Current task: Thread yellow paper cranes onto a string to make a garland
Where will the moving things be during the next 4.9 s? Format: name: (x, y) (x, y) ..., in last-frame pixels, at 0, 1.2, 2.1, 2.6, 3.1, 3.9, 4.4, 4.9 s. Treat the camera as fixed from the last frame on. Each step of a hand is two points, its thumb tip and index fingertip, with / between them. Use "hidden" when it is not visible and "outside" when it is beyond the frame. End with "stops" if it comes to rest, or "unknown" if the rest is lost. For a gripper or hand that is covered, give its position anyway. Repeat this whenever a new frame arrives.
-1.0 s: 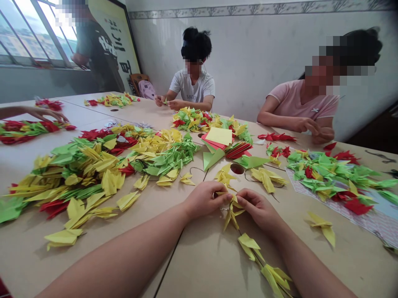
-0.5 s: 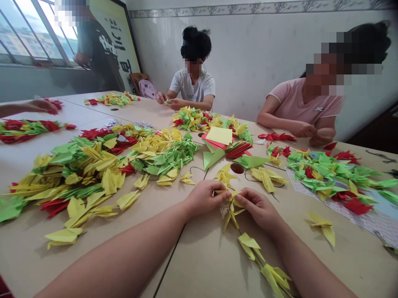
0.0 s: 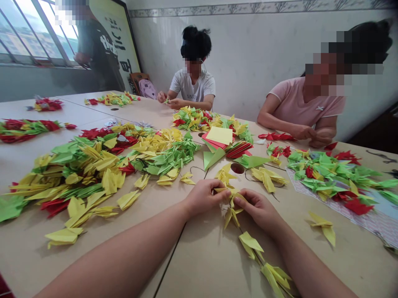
yellow paper crane garland on string: (239, 225) (234, 213) (238, 210) (237, 207) (236, 207) (238, 209) stops
left hand: (231, 192)/(225, 197) (224, 186)/(218, 193) (235, 198)/(229, 203) (232, 196)/(227, 202) (235, 198)/(229, 203) (231, 195)/(225, 199) (226, 194)/(223, 195) (224, 193)/(222, 193)
right hand: (234, 198)/(232, 201) (236, 205)/(233, 208) (237, 199)/(238, 206) (237, 197)/(239, 205) (237, 197)/(238, 204) (250, 206)/(247, 203) (241, 217)/(240, 213) (240, 211)/(241, 213)

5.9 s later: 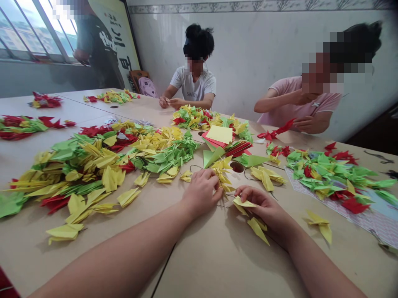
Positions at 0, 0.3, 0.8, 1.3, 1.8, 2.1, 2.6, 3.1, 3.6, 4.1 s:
yellow paper crane garland on string: (238, 200) (238, 202) (237, 203) (235, 201) (233, 197) (232, 197) (233, 198) (231, 197) stops
left hand: (221, 188)/(218, 189) (238, 211)/(227, 198) (240, 210)/(232, 202) (231, 195)/(225, 196) (228, 194)/(222, 196) (227, 192)/(221, 193) (227, 196)/(223, 198) (225, 195)/(224, 198) (223, 192)/(221, 193) (227, 192)/(223, 192)
right hand: (242, 201)/(244, 203) (239, 201)/(240, 200) (236, 203)/(236, 196) (242, 193)/(240, 191) (241, 198)/(241, 194) (235, 204)/(237, 198) (240, 198)/(241, 193) (236, 204)/(243, 204) (233, 212)/(236, 211) (234, 198)/(234, 200)

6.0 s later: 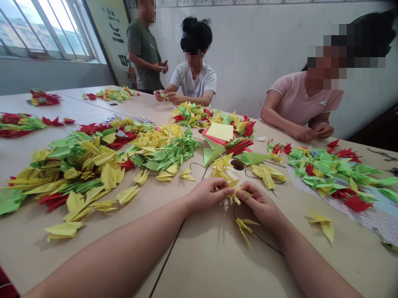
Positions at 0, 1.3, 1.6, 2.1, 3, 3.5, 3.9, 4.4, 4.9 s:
yellow paper crane garland on string: (233, 194) (234, 192) (234, 191) (231, 187) (233, 184) (229, 190) (229, 194) stops
left hand: (234, 190)/(228, 197) (234, 195)/(231, 196) (232, 193)/(225, 198) (229, 188)/(222, 194) (226, 187)/(219, 192) (234, 199)/(229, 188) (241, 200)/(228, 199) (237, 193)/(226, 199) (238, 192)/(231, 201)
right hand: (237, 191)/(239, 197) (239, 193)/(245, 196) (241, 190)/(245, 191) (245, 217)/(249, 212) (256, 203)/(260, 202) (250, 196)/(255, 200) (241, 194)/(246, 200) stops

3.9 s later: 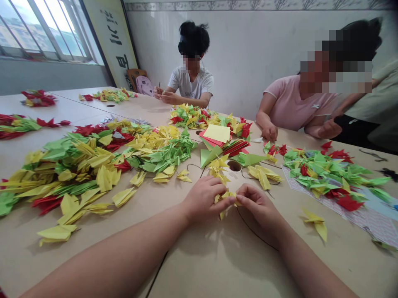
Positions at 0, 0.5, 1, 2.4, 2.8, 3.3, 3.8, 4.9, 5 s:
yellow paper crane garland on string: (225, 195) (225, 194) (227, 194) (227, 193) (227, 192) (228, 194) (228, 194) (225, 184) (225, 185)
left hand: (236, 201)/(224, 200) (232, 194)/(223, 200) (233, 193)/(227, 202) (233, 193)/(224, 201) (233, 193)/(226, 200) (233, 196)/(224, 203) (234, 198)/(222, 202) (228, 187)/(220, 194) (229, 187)/(220, 196)

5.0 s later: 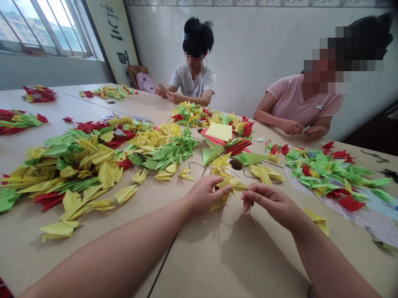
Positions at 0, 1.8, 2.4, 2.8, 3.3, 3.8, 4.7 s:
yellow paper crane garland on string: (228, 183) (264, 205) (227, 219) (229, 221) (228, 221) (220, 220) (253, 222)
left hand: (231, 185)/(223, 194) (228, 189)/(222, 187) (195, 201)/(191, 199) (196, 203)/(192, 195) (202, 222)/(206, 192) (198, 217)/(211, 205) (190, 199)/(206, 185)
right hand: (244, 192)/(242, 202) outside (361, 248)/(357, 253) (361, 248)/(358, 256) (344, 249)/(341, 245) (222, 236)/(222, 208) (219, 209)/(212, 192)

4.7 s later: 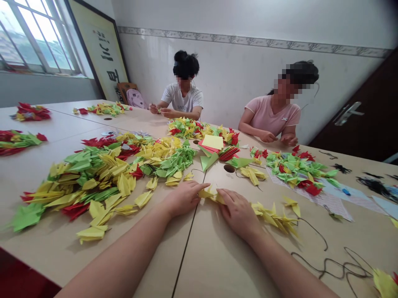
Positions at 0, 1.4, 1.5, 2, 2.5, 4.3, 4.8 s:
yellow paper crane garland on string: (249, 207) (244, 200) (243, 200) (249, 202) (250, 203) (248, 201) (247, 201)
single yellow paper crane: (293, 205) (293, 205) (293, 205) (293, 205) (293, 205) (292, 190) (282, 181)
left hand: (199, 197)/(210, 184) (194, 191)/(199, 192) (196, 191)/(201, 191) (207, 196)/(212, 188) (192, 191)/(202, 188) (197, 180)/(198, 175) (201, 192)/(200, 176)
right hand: (223, 202)/(216, 190) (249, 195)/(246, 184) (258, 190)/(255, 179) (274, 216)/(265, 202) (294, 223)/(286, 214) (293, 189)/(293, 189) (295, 195)/(291, 192)

